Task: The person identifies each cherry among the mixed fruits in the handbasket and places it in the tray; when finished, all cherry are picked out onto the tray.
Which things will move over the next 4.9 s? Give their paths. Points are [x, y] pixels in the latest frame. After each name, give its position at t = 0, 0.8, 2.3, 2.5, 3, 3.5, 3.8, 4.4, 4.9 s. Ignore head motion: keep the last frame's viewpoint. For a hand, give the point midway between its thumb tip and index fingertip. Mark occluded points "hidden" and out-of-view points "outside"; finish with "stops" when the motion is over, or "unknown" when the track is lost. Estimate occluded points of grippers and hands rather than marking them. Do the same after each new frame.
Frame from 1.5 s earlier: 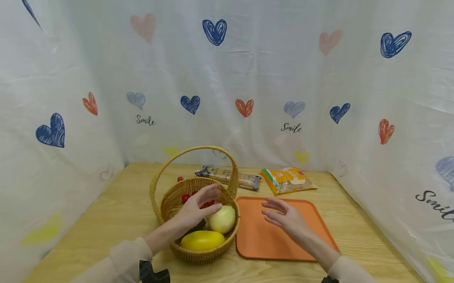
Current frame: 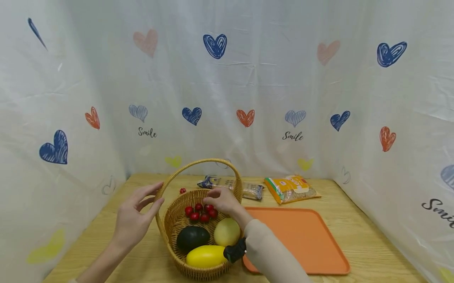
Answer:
red cherry: [213, 213] [212, 215] [249, 204] [265, 201] [258, 208] [256, 214] [256, 215] [261, 218] [261, 218]
right hand: [201, 199] [205, 213] [246, 203] [262, 199] [257, 207] [254, 216] [256, 214] [260, 198] [216, 211]

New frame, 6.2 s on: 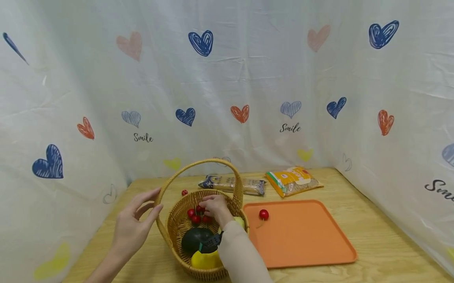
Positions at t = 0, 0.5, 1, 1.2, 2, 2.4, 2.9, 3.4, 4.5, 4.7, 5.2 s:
red cherry: [206, 219] [206, 223] [206, 221] [206, 220] [205, 216] [216, 215] [268, 204] [288, 201] [288, 213] stops
right hand: [197, 204] [196, 215] [195, 229] [195, 228] [200, 214] [211, 212] [265, 201] [286, 198] [287, 209] [291, 205] [294, 197]

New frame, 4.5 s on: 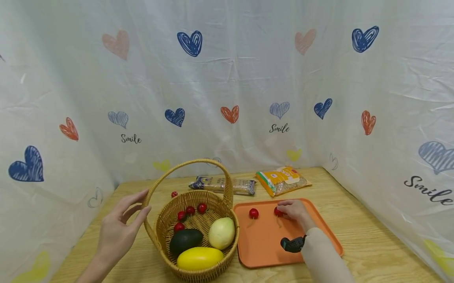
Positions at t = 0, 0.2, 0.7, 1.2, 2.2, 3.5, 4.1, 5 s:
dark red cherry: [179, 228] [179, 228] [179, 228] [179, 228] [179, 228] [179, 228] [169, 237] [175, 222]
right hand: [277, 208] [281, 204] [283, 196] [239, 193] [183, 209] [176, 216] [165, 237] [170, 221]

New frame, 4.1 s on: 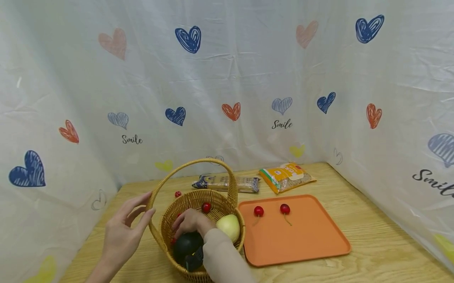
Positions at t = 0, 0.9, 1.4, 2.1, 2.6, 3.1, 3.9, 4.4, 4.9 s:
dark red cherry: [174, 240] [180, 224] [209, 220] [281, 195] [315, 195] [312, 201] [302, 212] [301, 230] [301, 230]
right hand: [169, 238] [174, 222] [200, 217] [271, 190] [310, 191] [306, 199] [305, 206] [313, 195] [294, 186]

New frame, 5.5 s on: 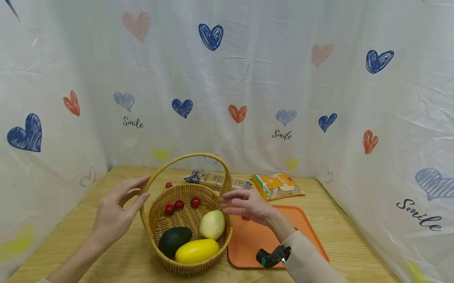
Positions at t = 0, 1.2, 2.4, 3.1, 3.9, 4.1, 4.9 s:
red cherry: [179, 204] [179, 204] [175, 208] [176, 203] [184, 200] [195, 207] [244, 227]
right hand: [224, 200] [183, 192] [167, 208] [170, 203] [181, 199] [192, 204] [241, 227]

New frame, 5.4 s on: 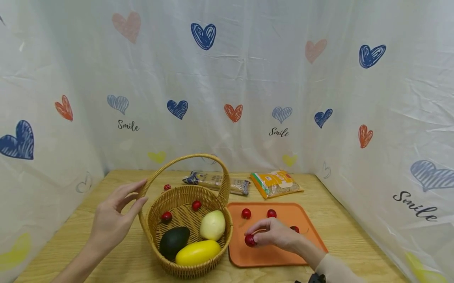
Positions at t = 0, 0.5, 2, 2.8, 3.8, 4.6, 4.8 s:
red cherry: [250, 240] [249, 247] [250, 253] stops
right hand: [248, 239] [246, 247] [261, 211] [201, 207] [165, 209] [162, 200] [165, 198]

